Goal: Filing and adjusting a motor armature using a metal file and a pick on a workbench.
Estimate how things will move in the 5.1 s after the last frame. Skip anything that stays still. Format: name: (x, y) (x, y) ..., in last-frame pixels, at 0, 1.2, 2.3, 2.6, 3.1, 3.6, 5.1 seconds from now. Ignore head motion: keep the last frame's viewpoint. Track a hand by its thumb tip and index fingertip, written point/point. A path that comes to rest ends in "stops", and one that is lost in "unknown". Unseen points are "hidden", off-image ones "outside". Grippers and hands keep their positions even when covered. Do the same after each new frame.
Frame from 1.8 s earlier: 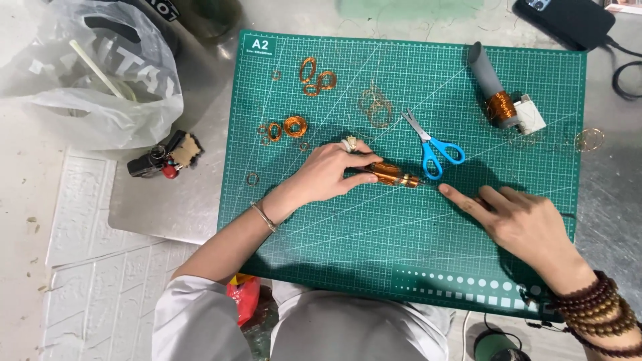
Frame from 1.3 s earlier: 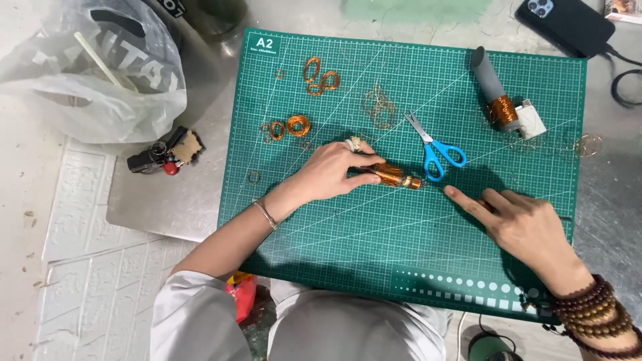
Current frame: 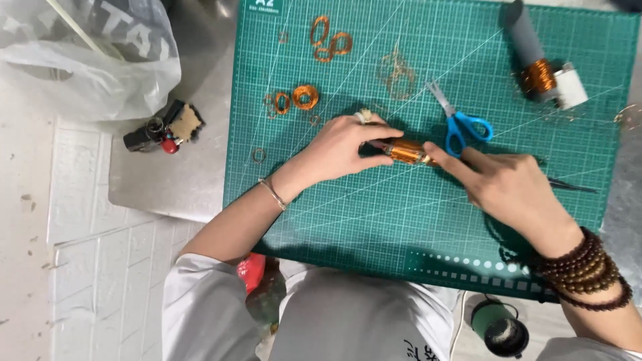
copper-wound motor armature: (404, 150) (404, 149) (402, 152) (404, 152) (414, 150) (376, 153) (401, 212)
flat metal file: (476, 164) (478, 162) (478, 163) (478, 164) (483, 150) (489, 168) (418, 197)
left hand: (390, 163)/(403, 134) (397, 160)/(404, 136) (395, 162)/(404, 139) (397, 162)/(403, 138) (401, 168)/(404, 140) (362, 139)/(387, 118) (389, 210)/(405, 172)
right hand: (482, 160)/(430, 144) (482, 156)/(426, 145) (482, 156)/(424, 147) (485, 157)/(427, 146) (484, 164)/(479, 125) (502, 204)/(484, 178) (420, 242)/(434, 207)

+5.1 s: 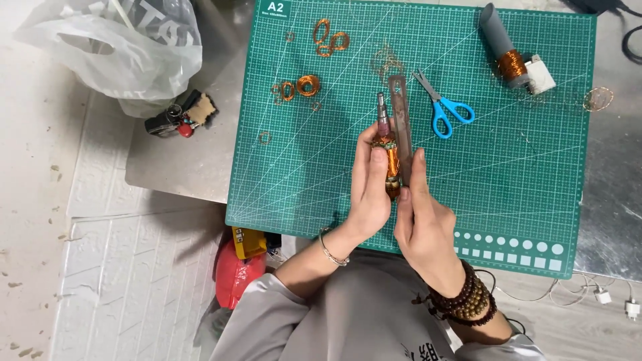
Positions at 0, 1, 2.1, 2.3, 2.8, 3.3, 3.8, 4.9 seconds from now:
copper-wound motor armature: (389, 158) (402, 164) (403, 164) (405, 169) (394, 161) (388, 163) stops
flat metal file: (404, 150) (417, 163) (417, 161) (419, 161) (409, 169) (413, 169) (404, 174) (408, 181)
left hand: (378, 153)/(391, 126) (392, 163)/(405, 135) (393, 163)/(409, 137) (396, 166)/(411, 138) (380, 158)/(395, 131) (371, 158)/(395, 129) (371, 162)/(390, 134) (376, 160)/(393, 137)
right hand: (409, 195)/(418, 156) (415, 203)/(427, 166) (415, 203)/(428, 171) (419, 202)/(430, 168) (411, 204)/(420, 168) (414, 210)/(425, 177) (405, 210)/(412, 174) (410, 215)/(420, 180)

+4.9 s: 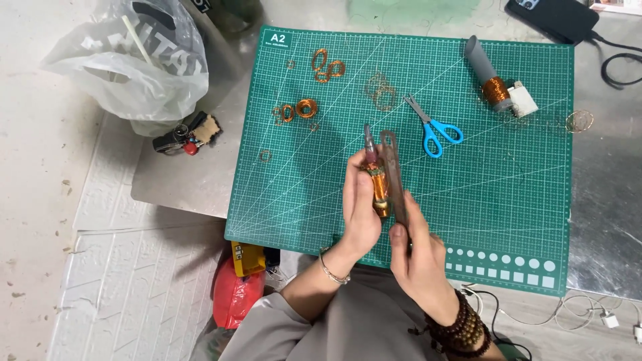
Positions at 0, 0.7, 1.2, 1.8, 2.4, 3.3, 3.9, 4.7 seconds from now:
copper-wound motor armature: (377, 182) (376, 170) (371, 172) (372, 175) (372, 175) (369, 172) (368, 172) (371, 177)
left hand: (364, 177)/(381, 156) (362, 164)/(375, 140) (357, 166)/(369, 145) (358, 169)/(374, 147) (360, 170)/(373, 144) (359, 166)/(370, 142) (358, 167)/(371, 144) (362, 173)/(372, 150)

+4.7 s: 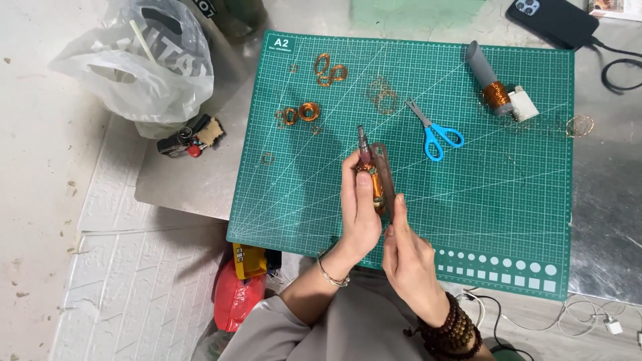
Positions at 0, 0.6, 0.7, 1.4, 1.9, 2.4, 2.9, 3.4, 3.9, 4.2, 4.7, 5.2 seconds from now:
copper-wound motor armature: (373, 180) (371, 182) (372, 182) (375, 184) (369, 184) (381, 192) (376, 191) (370, 186) (368, 184) (361, 176) (366, 171) (367, 171)
left hand: (364, 176)/(374, 154) (361, 177)/(372, 155) (361, 177)/(373, 157) (365, 179)/(376, 160) (357, 181)/(368, 159) (372, 187)/(387, 173) (367, 184)/(381, 172) (361, 180)/(373, 168) (358, 176)/(371, 165) (345, 168)/(363, 151) (350, 161)/(370, 141) (352, 162)/(372, 142)
right hand: (390, 232)/(402, 203) (390, 231)/(400, 201) (393, 233)/(402, 204) (393, 232)/(402, 201) (389, 235)/(399, 204) (394, 228)/(408, 198) (388, 228)/(403, 197) (386, 224)/(397, 190) (386, 227)/(397, 193) (388, 228)/(397, 193) (395, 220)/(388, 199) (395, 225)/(408, 185)

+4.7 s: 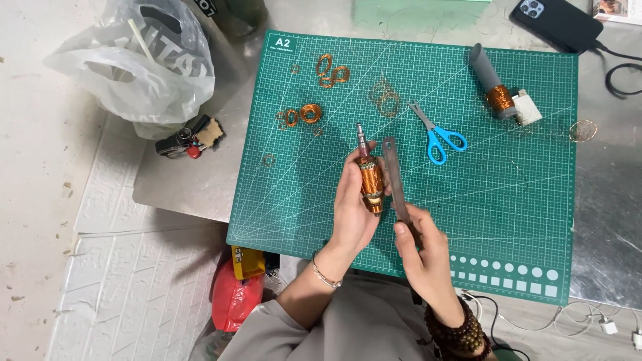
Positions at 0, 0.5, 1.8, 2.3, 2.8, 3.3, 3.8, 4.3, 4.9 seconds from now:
flat metal file: (399, 201) (401, 203) (389, 204) (402, 206) (393, 207) (386, 206) (387, 200) (392, 196) (391, 206)
left hand: (354, 166)/(374, 146) (356, 168)/(377, 147) (367, 181)/(378, 163) (363, 179)/(379, 153) (368, 184)/(376, 158) (367, 182)/(376, 161) (373, 183)/(380, 160) (381, 180)/(387, 158) (374, 180)/(385, 159)
right hand: (399, 227)/(392, 205) (399, 232)/(413, 191) (392, 233)/(401, 200) (400, 234)/(417, 201) (393, 239)/(405, 203) (389, 238)/(400, 204) (393, 233)/(398, 202) (399, 229)/(405, 194) (397, 233)/(403, 204)

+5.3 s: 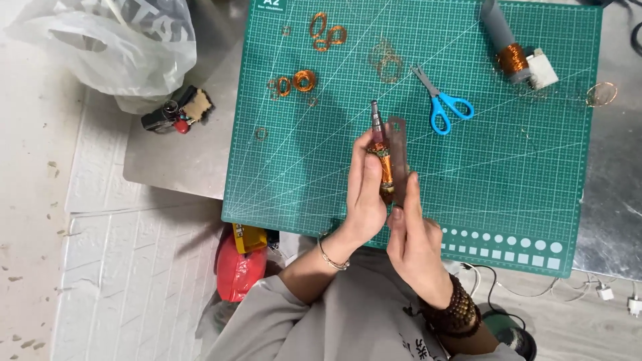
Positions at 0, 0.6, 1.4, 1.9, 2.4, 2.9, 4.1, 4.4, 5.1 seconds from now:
copper-wound motor armature: (383, 162) (386, 163) (389, 159) (367, 145) (386, 159) (394, 165) (379, 131) (377, 132) (383, 141)
flat metal file: (399, 183) (401, 184) (401, 177) (388, 184) (411, 172) (413, 157) (442, 135) (434, 133) (433, 147)
left hand: (369, 158)/(386, 133) (372, 161)/(389, 133) (384, 157)/(396, 135) (354, 139)/(367, 112) (369, 151)/(394, 126) (377, 159)/(398, 135) (357, 142)/(365, 119) (357, 141)/(363, 119) (360, 146)/(366, 129)
right hand: (402, 211)/(411, 171) (402, 213)/(414, 180) (402, 212)/(415, 175) (391, 217)/(398, 179) (411, 206)/(425, 168) (413, 194)/(425, 152) (438, 126)/(431, 134) (442, 128)/(428, 136) (445, 149)/(429, 153)

